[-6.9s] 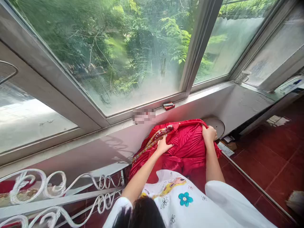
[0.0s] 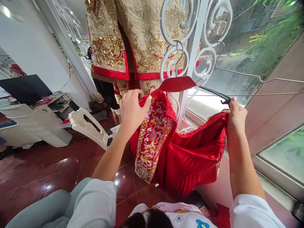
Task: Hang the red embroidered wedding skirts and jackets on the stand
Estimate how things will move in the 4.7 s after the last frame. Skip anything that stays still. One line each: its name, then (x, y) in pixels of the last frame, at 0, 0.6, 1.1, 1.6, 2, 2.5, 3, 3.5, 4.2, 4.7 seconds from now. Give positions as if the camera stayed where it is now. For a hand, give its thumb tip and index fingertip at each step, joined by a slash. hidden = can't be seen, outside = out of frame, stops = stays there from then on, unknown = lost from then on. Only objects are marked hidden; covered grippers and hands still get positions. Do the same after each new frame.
red embroidered pleated skirt: (175, 147) (175, 146) (178, 148) (181, 137) (170, 140) (169, 138) (169, 137) (154, 131) (160, 137) (166, 139)
red and black clothes hanger: (178, 84) (178, 83) (177, 84) (177, 83) (175, 84) (170, 84) (169, 85) (161, 83) (169, 85) (171, 85)
left hand: (150, 99)/(145, 96) (170, 92)/(161, 96) (167, 93)/(154, 96) (170, 92)/(156, 94) (167, 94)/(155, 91) (203, 87)/(197, 85) (202, 90)/(196, 89) (196, 98)/(189, 97) (150, 88)/(149, 78) (135, 100)/(137, 95)
right hand: (232, 96)/(229, 108) (223, 99)/(222, 102) (252, 132)/(238, 128) (231, 68)/(225, 68) (196, 97)/(196, 88) (214, 99)/(215, 94) (232, 102)/(235, 109) (202, 113)/(199, 112) (201, 102)/(198, 103) unknown

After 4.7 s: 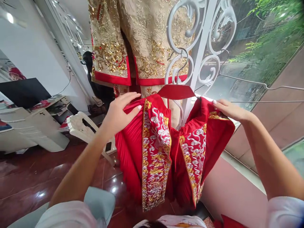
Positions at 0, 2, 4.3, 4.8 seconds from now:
red embroidered pleated skirt: (171, 149) (164, 146) (169, 146) (170, 149)
left hand: (138, 108)/(140, 102) (106, 66)/(106, 83) (91, 156)/(99, 141) (122, 120)/(129, 106)

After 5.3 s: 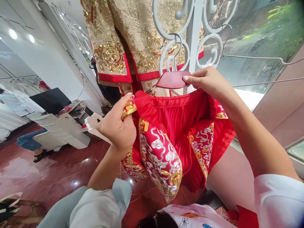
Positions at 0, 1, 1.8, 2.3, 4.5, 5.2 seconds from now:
red embroidered pleated skirt: (176, 136) (184, 125) (179, 126) (183, 128) (178, 133) (180, 134)
red and black clothes hanger: (174, 80) (178, 80) (175, 80) (179, 73) (176, 80) (177, 80)
left hand: (125, 108)/(133, 94) (159, 94)/(155, 98) (166, 91)/(157, 84) (202, 80)/(197, 77) (211, 83)/(210, 85) (219, 91)/(217, 82)
right hand: (181, 79)/(194, 88) (222, 66)/(227, 73) (245, 85)/(241, 98) (281, 85)/outside (239, 95)/(234, 94) (268, 99)/(278, 119)

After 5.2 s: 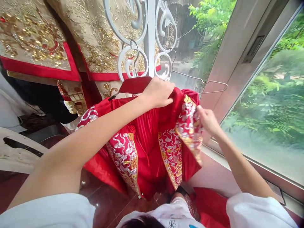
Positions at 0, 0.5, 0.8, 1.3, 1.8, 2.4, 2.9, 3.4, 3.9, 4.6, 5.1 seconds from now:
red embroidered pleated skirt: (145, 139) (138, 144) (141, 141) (138, 142) (137, 144) (144, 145) (142, 149) (134, 138) (135, 135) (133, 134) (132, 135)
right hand: (199, 104)/(205, 118) (184, 98)/(179, 92) (194, 98)/(187, 92) (174, 97)/(173, 92) (162, 96)/(164, 85) (170, 97)/(163, 88) (165, 98)/(161, 89) (162, 115)/(166, 97) (182, 136)/(179, 127) (148, 138)/(151, 129) (153, 142)/(150, 145)

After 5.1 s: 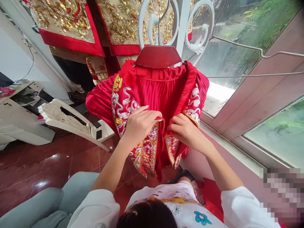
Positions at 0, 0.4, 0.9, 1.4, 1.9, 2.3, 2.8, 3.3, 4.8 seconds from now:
red embroidered pleated skirt: (150, 117) (153, 120) (149, 120) (146, 122) (152, 114) (154, 107) (154, 111) (154, 113) (153, 116)
left hand: (161, 117)/(163, 117) (165, 91)/(164, 92) (172, 98)/(162, 110) (174, 105)/(153, 109) (178, 101)/(165, 112) (159, 120)/(165, 110) (138, 139)/(153, 126) (150, 156)/(138, 141) (150, 142)/(154, 144)
right hand: (172, 127)/(168, 130) (180, 95)/(175, 92) (162, 124)/(162, 118) (160, 135)/(161, 135) (161, 133)/(168, 129) (178, 128)/(177, 126) (168, 138)/(171, 133) (171, 129)/(173, 139) (179, 137)/(179, 139)

